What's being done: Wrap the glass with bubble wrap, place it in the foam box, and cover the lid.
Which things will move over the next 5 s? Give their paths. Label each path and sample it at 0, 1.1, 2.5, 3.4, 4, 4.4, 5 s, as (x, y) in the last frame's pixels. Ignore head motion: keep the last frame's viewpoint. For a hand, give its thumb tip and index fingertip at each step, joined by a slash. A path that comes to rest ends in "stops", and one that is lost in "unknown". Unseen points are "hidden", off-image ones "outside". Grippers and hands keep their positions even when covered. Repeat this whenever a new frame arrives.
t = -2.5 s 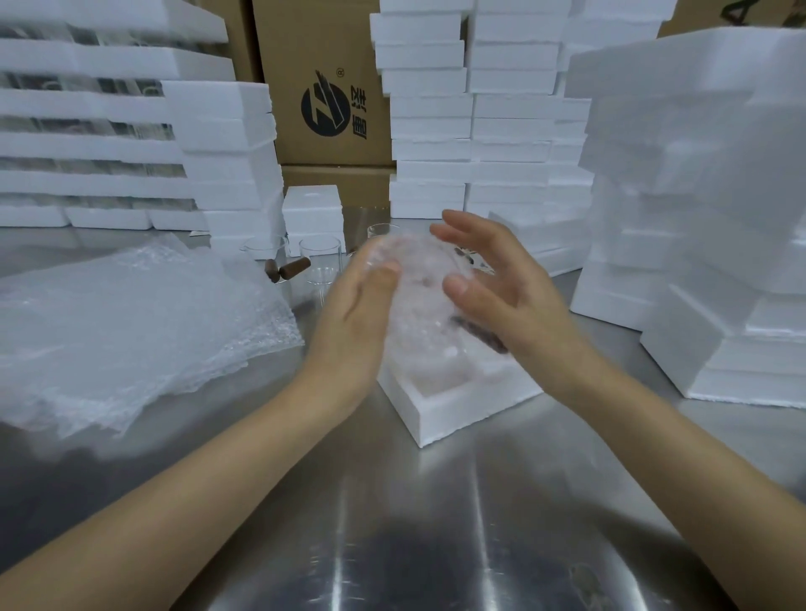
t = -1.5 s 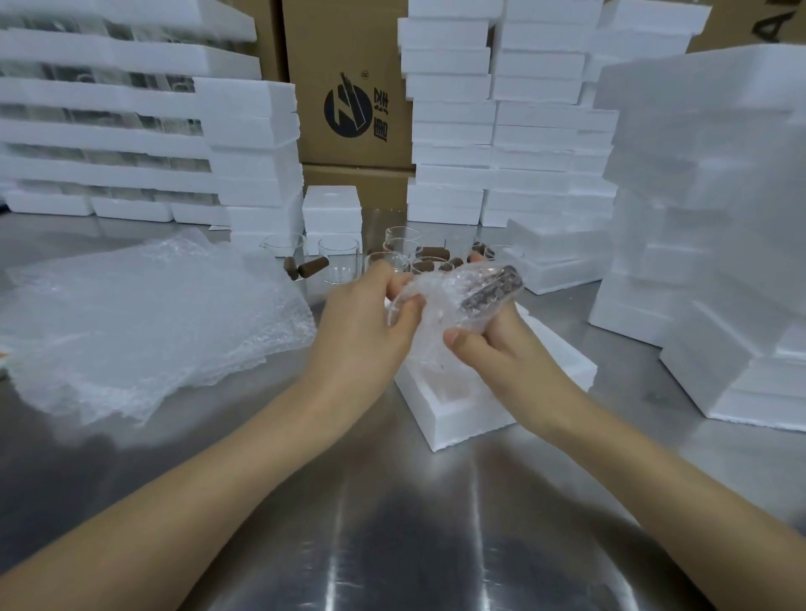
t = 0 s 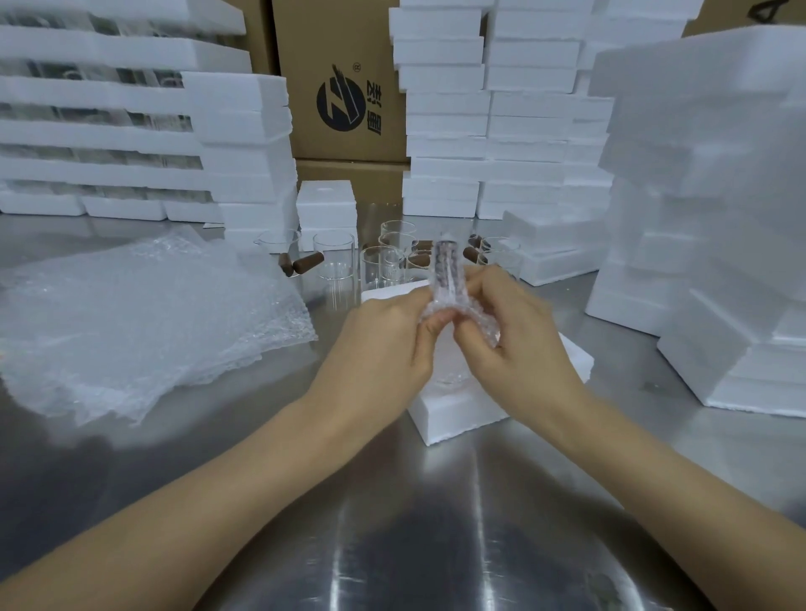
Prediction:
bubble-wrapped glass with brown handle: (451, 309) (420, 297) (409, 295) (406, 300) (397, 299) (407, 300) (407, 300)
white foam box lid: (479, 384) (479, 384) (461, 398) (452, 392) (473, 384) (524, 242) (491, 211)
left hand: (444, 301)/(439, 320) (407, 276)/(426, 295) (399, 288)/(406, 291) (394, 313)/(379, 329) (349, 286)/(362, 291) (349, 267)/(370, 261) (387, 264)/(404, 267)
right hand: (457, 316)/(447, 307) (404, 353)/(422, 268) (479, 345)/(462, 333) (473, 345)/(454, 331) (488, 338)/(470, 325) (583, 244)/(584, 234) (533, 267)/(554, 266)

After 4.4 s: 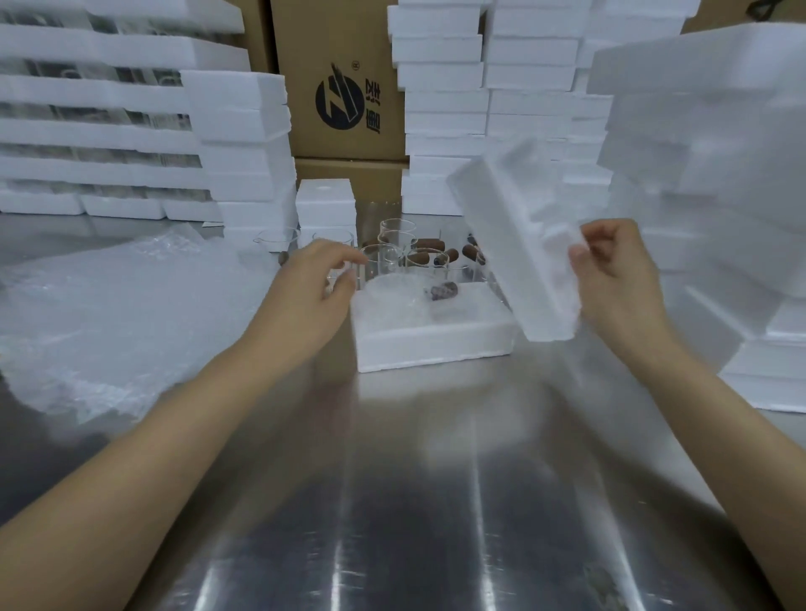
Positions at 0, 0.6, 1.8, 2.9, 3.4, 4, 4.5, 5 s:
white foam box base: (432, 328) (432, 328) (432, 328) (436, 345) (446, 353) (455, 356) (447, 351) (449, 351)
white foam box lid: (523, 239) (490, 208) (470, 242) (442, 278) (448, 287) (461, 301) (454, 298) (452, 298)
left hand: (349, 264)/(370, 258) (387, 261)/(404, 264) (435, 296)/(429, 244) (368, 250)/(388, 247) (384, 262)/(397, 267) (392, 276)/(387, 291) (391, 284)/(381, 288) (393, 292)/(399, 283)
right hand: (581, 241)/(583, 231) (532, 264)/(553, 262) (521, 282)/(526, 278) (485, 312)/(482, 319) (487, 328)/(475, 307) (512, 327)/(493, 283) (490, 357)/(497, 272) (493, 325)/(498, 266)

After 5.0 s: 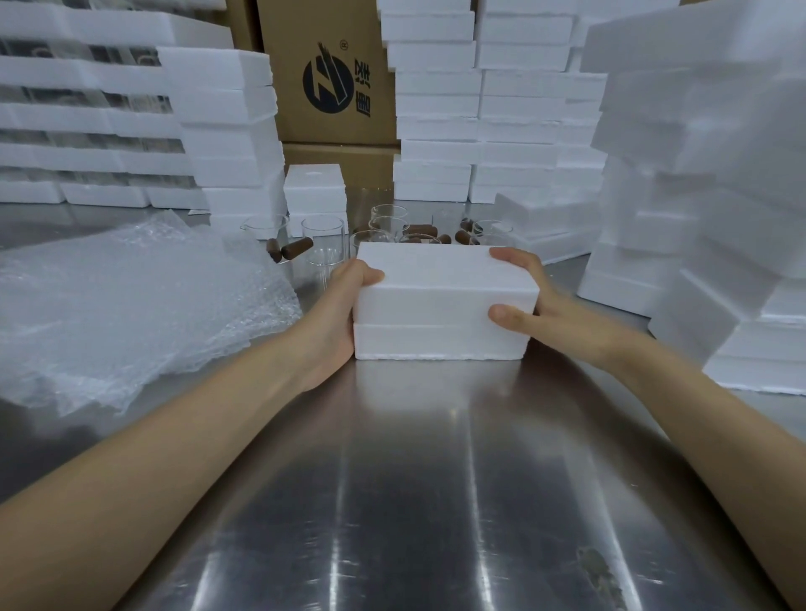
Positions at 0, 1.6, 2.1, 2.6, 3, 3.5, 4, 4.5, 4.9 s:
white foam box base: (441, 338) hidden hidden (309, 166) stops
white foam box lid: (443, 283) hidden hidden (304, 132) stops
white foam box base: (547, 210) (547, 210) (547, 210) (547, 210) (547, 210) (551, 206) (401, 267) (426, 361) (408, 344)
white foam box lid: (549, 243) (549, 243) (549, 243) (549, 243) (549, 243) (549, 243) (549, 243) (525, 225) (556, 212)
right hand: (485, 310)/(491, 251) (472, 326)/(484, 237) (476, 331)/(459, 259) (482, 314)/(461, 267) (507, 280)/(494, 239) (509, 217)/(519, 194) (454, 322)/(431, 297) (541, 255)/(529, 223) (537, 234)/(543, 214)

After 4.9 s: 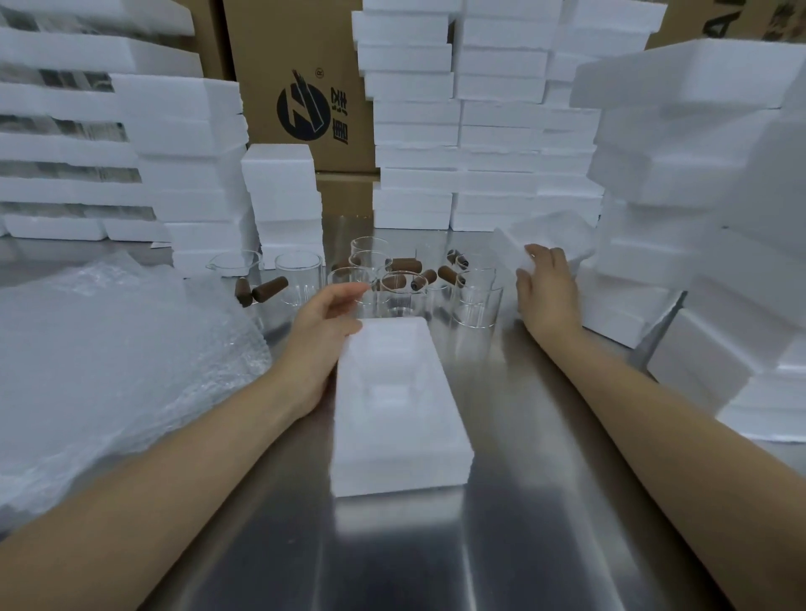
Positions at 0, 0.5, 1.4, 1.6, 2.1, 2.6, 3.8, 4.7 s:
white foam box base: (397, 403) (408, 381) (371, 389) (371, 389) (371, 389) (379, 381) (486, 392) (486, 392)
white foam box lid: (544, 246) (510, 199) (485, 410) (490, 420) (482, 410) (650, 465) stops
bubble wrap sheet: hidden (100, 372) (79, 367) (70, 364) (272, 246) (309, 296) (376, 318) (417, 374)
left hand: (356, 326)/(369, 288) (363, 326)/(372, 284) (202, 333)/(184, 327) (168, 324)/(175, 300) (287, 312)/(324, 287) (362, 335)/(354, 302) (392, 331)/(351, 343) (434, 396)/(413, 383)
right hand: (525, 269)/(530, 248) (524, 285)/(525, 266) (470, 389)/(454, 394) (473, 370)/(449, 355) (455, 399)/(440, 374) (418, 455)/(376, 396) (459, 372)/(472, 374) (458, 342)/(450, 326)

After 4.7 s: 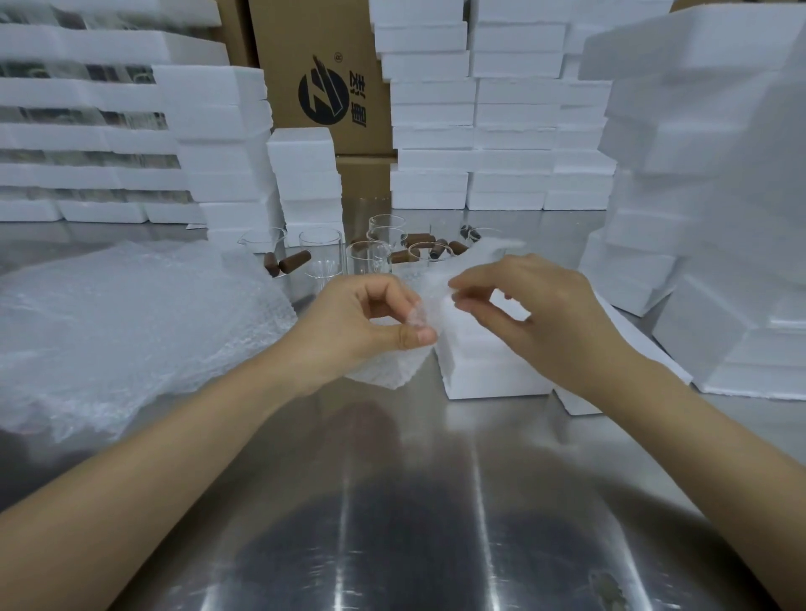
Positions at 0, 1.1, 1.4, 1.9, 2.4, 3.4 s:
bubble wrap sheet: (422, 315) (407, 353) (408, 316) (305, 226) (356, 267) (372, 302)
glass cup with brown handle: (431, 258) (431, 258) (431, 258) (431, 258) (421, 259) (448, 263)
left hand: (438, 341)/(420, 329) (449, 352)/(431, 348) (400, 290)/(389, 300) (205, 140)/(230, 131) (312, 249)/(342, 232) (390, 265)/(395, 216)
right hand: (463, 298)/(455, 283) (469, 309)/(450, 293) (456, 314)/(460, 318) (490, 255)/(464, 246) (430, 259)/(433, 245) (464, 234)/(454, 257)

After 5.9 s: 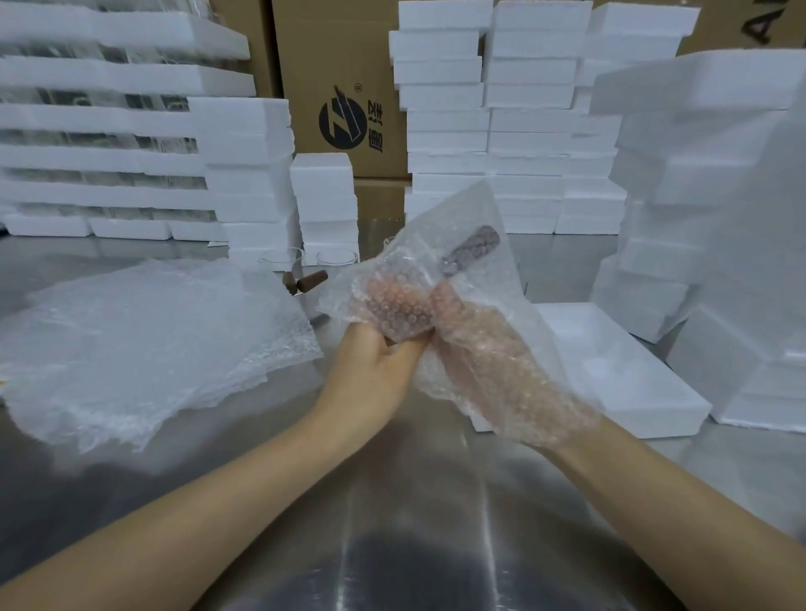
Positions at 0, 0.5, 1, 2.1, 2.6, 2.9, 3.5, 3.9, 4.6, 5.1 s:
bubble wrap sheet: (453, 309) (340, 266) (443, 323) (387, 317) (422, 315) (400, 314) (395, 315) (418, 319) (415, 329) (405, 327)
glass cup with brown handle: (422, 292) (312, 259) (436, 310) (387, 323) (421, 324) (404, 323) (401, 324) (419, 325) (415, 335) (405, 333)
left hand: (434, 316)/(420, 361) (318, 280)/(329, 272) (455, 344)/(453, 356) (366, 330)/(376, 290) (435, 330)/(448, 316) (415, 326)/(444, 308) (399, 318)/(420, 321) (419, 303)/(428, 300) (408, 332)/(426, 344) (387, 330)/(403, 348)

